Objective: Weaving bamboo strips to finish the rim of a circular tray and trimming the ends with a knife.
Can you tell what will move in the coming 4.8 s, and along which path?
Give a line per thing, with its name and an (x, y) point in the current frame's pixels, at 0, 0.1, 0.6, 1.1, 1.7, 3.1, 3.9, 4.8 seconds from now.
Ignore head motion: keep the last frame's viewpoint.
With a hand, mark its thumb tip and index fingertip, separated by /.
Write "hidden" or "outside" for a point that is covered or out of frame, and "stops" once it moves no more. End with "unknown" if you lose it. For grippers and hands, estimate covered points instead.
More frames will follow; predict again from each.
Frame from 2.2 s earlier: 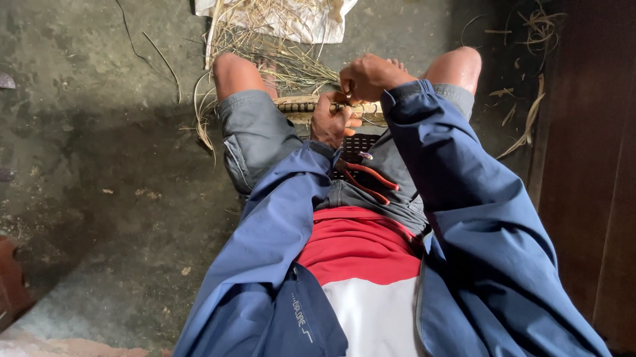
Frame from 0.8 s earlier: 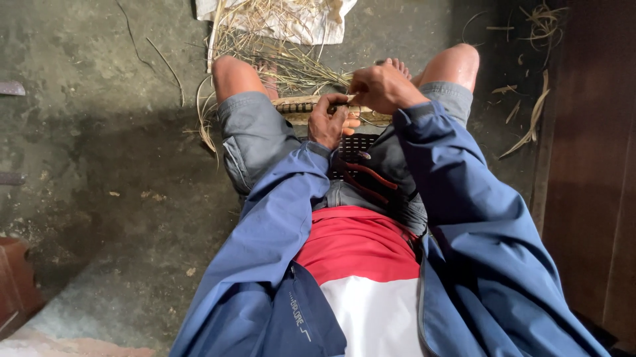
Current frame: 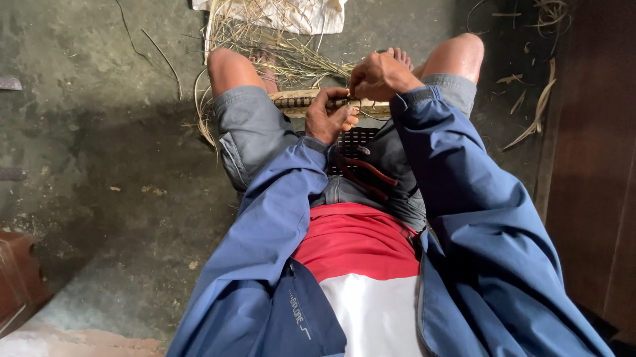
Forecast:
round woven bamboo tray: (332, 104) (331, 104) (330, 103) (332, 103) (340, 105) (342, 105) stops
left hand: (351, 106)/(347, 92) (353, 103)/(346, 92) (345, 97)/(346, 90) (343, 98)/(346, 90) (348, 98)/(350, 90) (346, 99)/(353, 95) (349, 98)/(357, 93) (353, 102)/(359, 95)
right hand: (355, 87)/(353, 91) (354, 89)/(350, 92) (356, 87)/(348, 93) (359, 86)/(347, 91) (351, 109)/(356, 104) (356, 107)/(355, 103) (364, 102)/(363, 102) (370, 98)/(371, 104)

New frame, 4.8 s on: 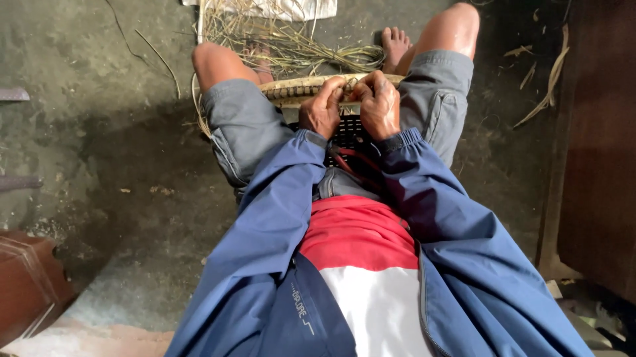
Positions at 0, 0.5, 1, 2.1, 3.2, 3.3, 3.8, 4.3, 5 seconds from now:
thin bamboo binding strip: (348, 87) (337, 95) (338, 87) (336, 91) (340, 92) (342, 93) (340, 93) (341, 94) (343, 89)
left hand: (339, 90)/(345, 82) (329, 83)/(332, 72) (330, 79)/(331, 70) (333, 83)/(332, 74) (335, 82)/(335, 74) (332, 80)/(334, 74) (334, 82)/(333, 73) (334, 84)/(335, 74) (341, 92)/(335, 75)
right hand: (357, 84)/(358, 90) (341, 116)/(338, 111) (338, 89)/(340, 87) (335, 93)/(337, 93) (344, 97)/(341, 97) (343, 98)/(340, 95) (339, 100)/(340, 99) (338, 106)/(337, 103) (336, 97)/(343, 98)

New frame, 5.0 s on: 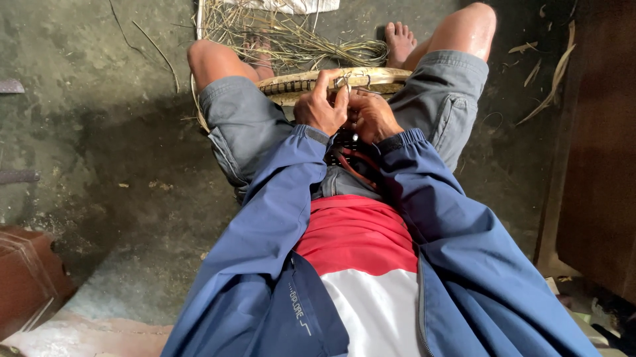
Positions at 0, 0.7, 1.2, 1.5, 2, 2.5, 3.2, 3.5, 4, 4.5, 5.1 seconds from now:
red-handled pliers: (355, 164) (355, 164) (355, 164) (355, 164) (355, 164) (355, 164) (353, 176) (387, 137) (353, 110) (347, 104) (339, 100)
thin bamboo binding strip: (348, 87) (347, 88) (347, 91) (346, 91) (345, 94) (341, 100) (336, 80) (336, 76) (334, 73) (328, 72) (325, 74)
left hand: (345, 90)/(340, 74) (342, 87)/(339, 75) (340, 89)/(343, 75) (341, 89)/(342, 74) (338, 89)/(339, 75) (332, 108)/(329, 104) (337, 78)/(341, 86) (334, 73)/(340, 85) (335, 73)/(337, 81) (328, 72)/(332, 78) (325, 74)/(330, 83)
right hand: (340, 96)/(347, 96) (338, 100)/(342, 97) (339, 108)/(338, 103) (338, 106)/(339, 102) (341, 106)/(340, 104) (375, 143)/(378, 137) (371, 192)/(376, 180) (400, 170)/(394, 155) (342, 138)/(348, 134) (344, 136)/(349, 130) (335, 129)/(340, 124)

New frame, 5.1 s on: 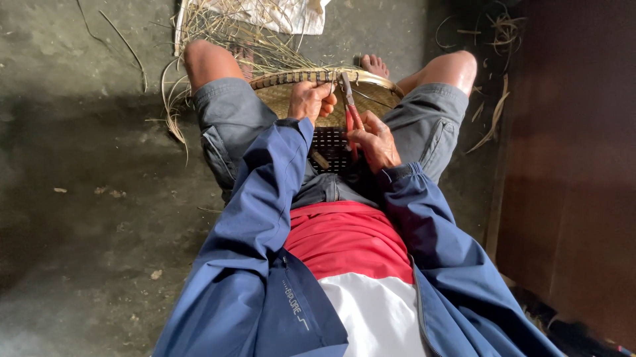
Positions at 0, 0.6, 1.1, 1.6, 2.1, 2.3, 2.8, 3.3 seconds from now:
red-handled pliers: (351, 109) (354, 109) (354, 110) (352, 108) (354, 110) (359, 116) (393, 164) (355, 178)
left hand: (333, 85)/(336, 94) (336, 90)/(340, 94) (338, 92)/(340, 93) (340, 94)/(341, 94) (340, 96)/(339, 97) stops
right hand: (346, 135)/(348, 131) (342, 136)/(342, 125) (349, 139)/(342, 124) (344, 139)/(339, 124) (342, 141)/(337, 129) (347, 138)/(344, 126) (385, 170)/(379, 165) (342, 183)/(355, 181)

